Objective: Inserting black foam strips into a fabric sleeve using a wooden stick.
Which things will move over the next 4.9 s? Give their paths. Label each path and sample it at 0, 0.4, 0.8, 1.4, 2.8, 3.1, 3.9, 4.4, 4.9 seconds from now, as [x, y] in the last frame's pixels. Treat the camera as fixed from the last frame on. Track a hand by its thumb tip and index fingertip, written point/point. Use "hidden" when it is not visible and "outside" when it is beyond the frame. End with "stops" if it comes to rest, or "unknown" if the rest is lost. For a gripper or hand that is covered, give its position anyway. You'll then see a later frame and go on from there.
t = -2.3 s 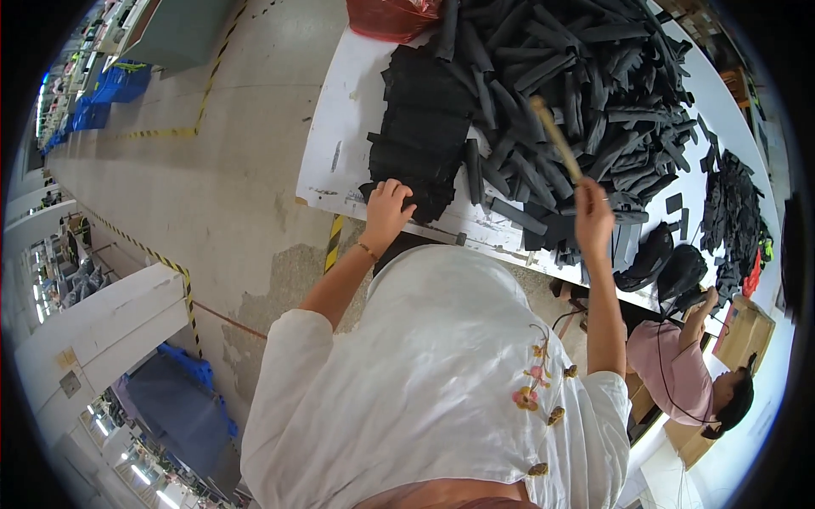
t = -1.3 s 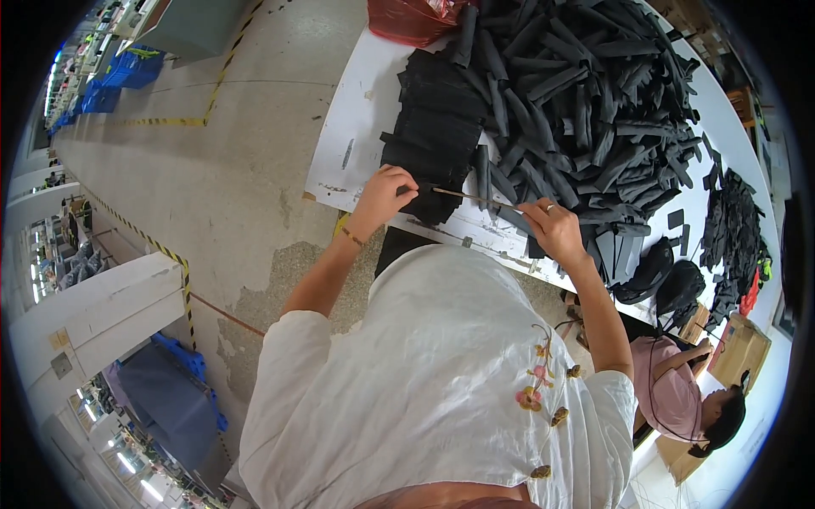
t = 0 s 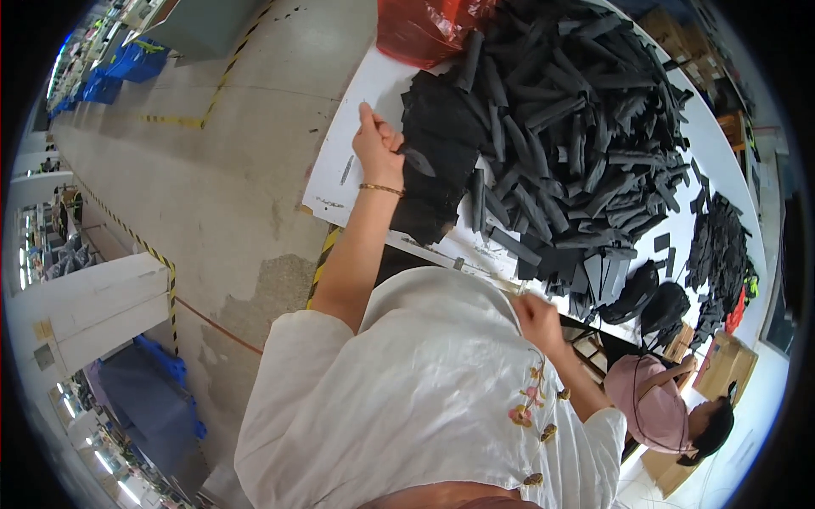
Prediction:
wooden stick: [490, 279] [522, 136] [609, 112] [595, 144] [493, 197] [494, 201] [494, 204] [443, 173] [479, 240]
black fabric sleeve: [415, 159] [488, 189] [541, 182] hidden hidden hidden hidden hidden hidden
black fabric sleeve: hidden hidden hidden [424, 169] [432, 168] [431, 170] [440, 180] [448, 186] [456, 183]
left hand: [368, 112]/[381, 128] [461, 149]/[467, 149] [518, 207]/[510, 225] [430, 177]/[430, 174] [434, 168]/[436, 166] [434, 167]/[435, 164] [451, 179]/[454, 175] [447, 163]/[458, 166] [448, 146]/[457, 151]
right hand: [506, 302]/[515, 296] [502, 190]/[499, 196] [571, 160]/[569, 169] [600, 191]/[602, 189] [533, 225]/[533, 221] [534, 228]/[534, 224] [521, 225]/[521, 218] [465, 216]/[466, 211] [494, 276]/[499, 276]

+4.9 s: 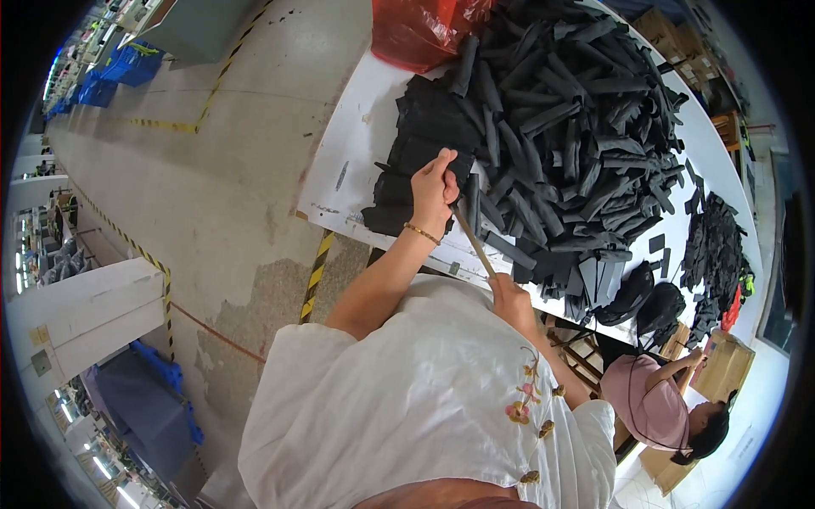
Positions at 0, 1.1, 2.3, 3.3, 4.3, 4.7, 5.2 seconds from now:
wooden stick: [475, 244] [540, 157] [723, 106] [516, 187] [427, 212] [448, 233] [489, 228]
black fabric sleeve: [452, 188] [481, 198] [681, 97] hidden hidden hidden hidden
black fabric sleeve: hidden hidden hidden [399, 224] [424, 212] [405, 190] [446, 176]
left hand: [445, 151]/[454, 156] [432, 145]/[444, 154] [411, 192]/[413, 200] [414, 236]/[411, 229] [412, 181]/[416, 173] [389, 150]/[398, 158] [422, 152]/[438, 165]
right hand: [490, 280]/[495, 280] [496, 204]/[497, 211] [699, 109]/[695, 110] [540, 229]/[542, 222] [450, 237]/[450, 237] [474, 262]/[478, 264] [515, 267]/[516, 269]

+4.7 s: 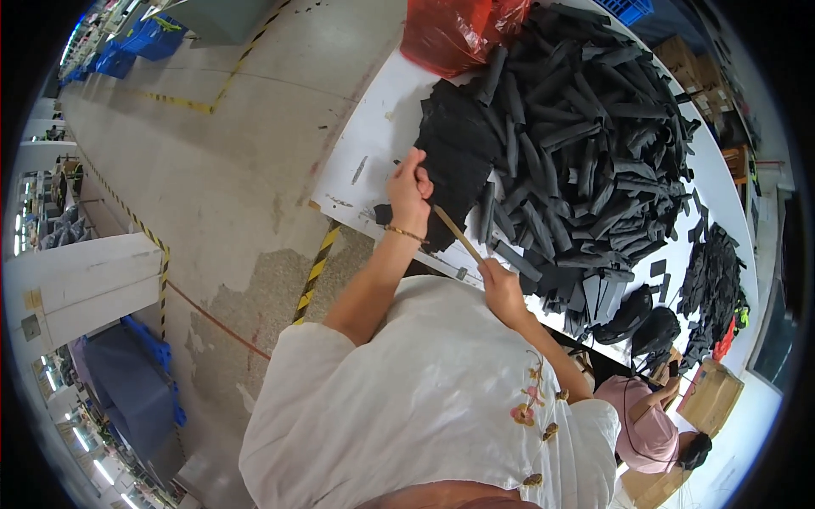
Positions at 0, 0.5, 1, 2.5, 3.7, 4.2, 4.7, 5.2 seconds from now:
wooden stick: [461, 238] [501, 237] [503, 362] [555, 148] [612, 151] [487, 222] [480, 227] [480, 227]
black fabric sleeve: [424, 191] [466, 182] [464, 187] [513, 186] hidden hidden hidden hidden
left hand: [414, 149]/[420, 158] [444, 156]/[459, 170] [441, 132]/[447, 138] [505, 147]/[515, 165] [401, 210]/[399, 203] [419, 228]/[417, 222] [411, 221]/[407, 216] [411, 220]/[407, 206]
right hand: [484, 269]/[487, 272] [523, 278]/[524, 280] [513, 313]/[524, 312] [523, 197]/[521, 201] [605, 198]/[601, 196] [523, 255]/[522, 249] [526, 244]/[525, 235] [526, 245]/[525, 236]

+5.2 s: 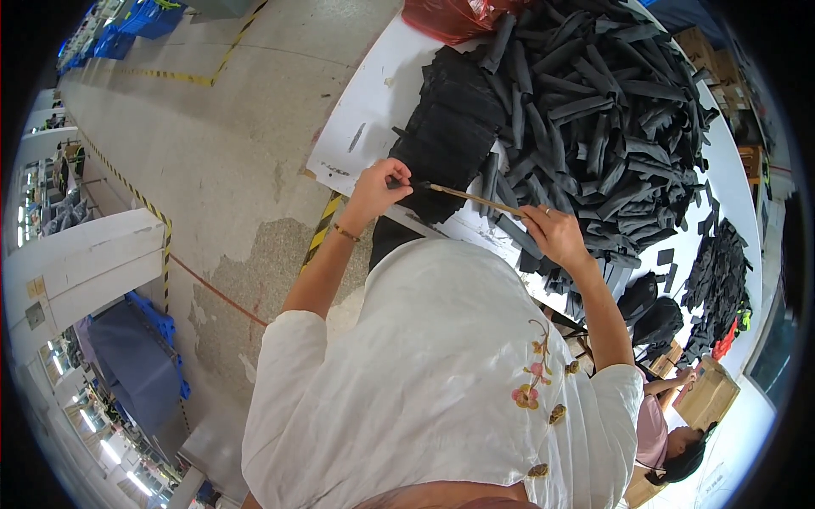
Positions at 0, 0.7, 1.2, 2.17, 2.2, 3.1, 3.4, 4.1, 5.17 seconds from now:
wooden stick: [480, 200] [433, 171] [443, 158] [502, 209] [503, 209] [559, 103] [561, 102] [734, 119] [512, 170]
black fabric sleeve: [407, 185] [430, 167] [440, 156] [471, 142] [471, 141] [512, 171] [520, 163] [686, 113] hidden
left hand: [408, 190]/[404, 175] [407, 158]/[401, 147] [433, 127]/[439, 135] [462, 75]/[473, 88] [455, 73]/[465, 85] [506, 130]/[512, 128] [527, 140]/[528, 150] [413, 165]/[416, 176] [419, 218]/[421, 208]
right hand: [528, 221]/[527, 211] [473, 207]/[465, 204] [477, 204]/[477, 201] [534, 255]/[533, 266] [535, 258]/[534, 269] [517, 163]/[521, 166] [533, 157]/[530, 162] [701, 118]/[694, 113] [528, 217]/[524, 213]

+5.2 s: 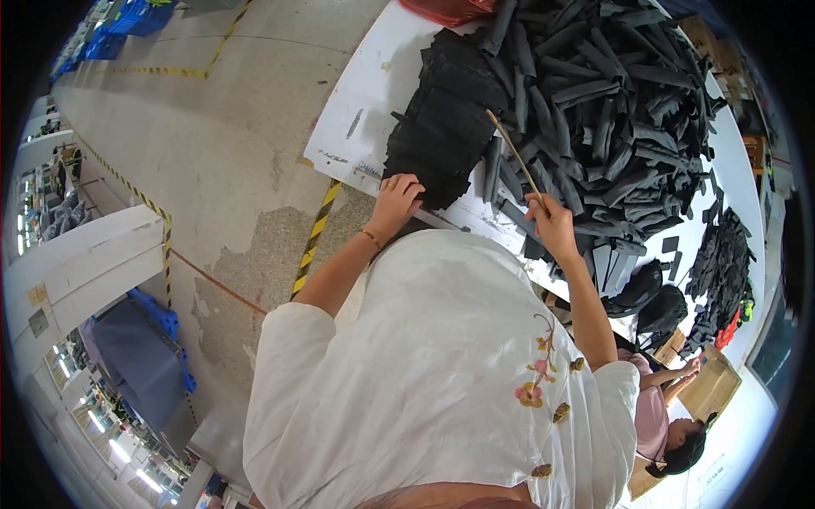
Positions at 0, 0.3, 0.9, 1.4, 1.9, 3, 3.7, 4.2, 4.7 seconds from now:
wooden stick: [516, 155] [506, 164] [489, 188] [429, 165] [463, 192] [599, 76] [580, 85] [691, 64] [730, 115]
black fabric sleeve: [420, 195] [413, 199] [411, 168] [441, 176] [422, 151] [522, 149] [522, 147] [625, 75] hidden
left hand: [420, 205]/[422, 194] [412, 209]/[414, 200] [405, 174]/[402, 170] [416, 151]/[420, 140] [404, 102]/[410, 109] [513, 169]/[509, 187] [516, 121]/[517, 124] [420, 108]/[430, 117] [380, 151]/[388, 159]
right hand: [533, 204]/[528, 199] [529, 210]/[524, 205] [543, 215]/[535, 200] [476, 205]/[464, 188] [485, 227]/[485, 225] [549, 121]/[544, 127] [533, 134]/[533, 139] [666, 76]/[659, 85] [695, 119]/[688, 113]

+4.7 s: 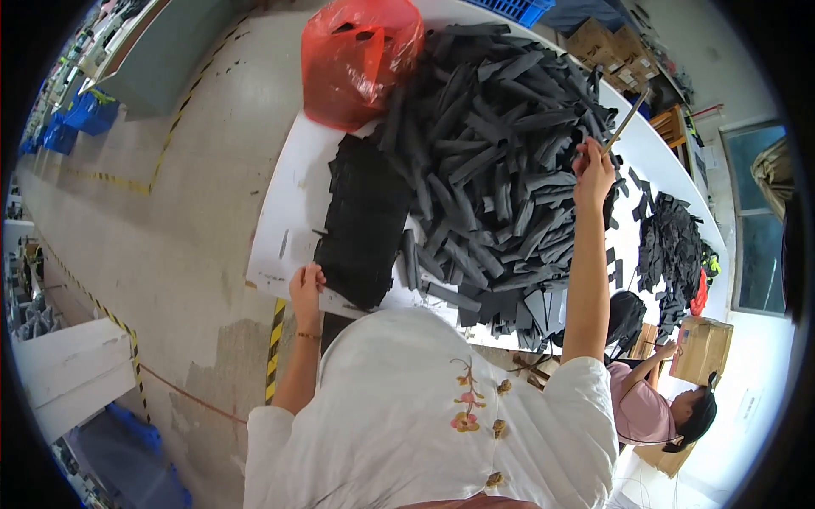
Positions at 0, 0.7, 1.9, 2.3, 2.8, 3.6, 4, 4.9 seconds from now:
wooden stick: [625, 121] [422, 250] [357, 230] [400, 292] [448, 188] [385, 169] [368, 168] [318, 165]
black fabric sleeve: hidden [353, 242] [363, 247] [342, 248] [377, 257] [383, 235] [344, 182] [326, 268]
left hand: [312, 263]/[320, 269] [371, 259]/[369, 254] [353, 226]/[364, 224] [300, 195]/[306, 206] [354, 207]/[358, 218] [375, 243]/[383, 255] [330, 278]/[346, 289] [294, 257]/[319, 269]
right hand: [591, 143]/[583, 140] [460, 280]/[460, 273] [390, 270]/[392, 265] [440, 327]/[440, 326] [417, 249]/[419, 242] [384, 209]/[383, 206] [346, 121]/[345, 114] [334, 247]/[333, 253]

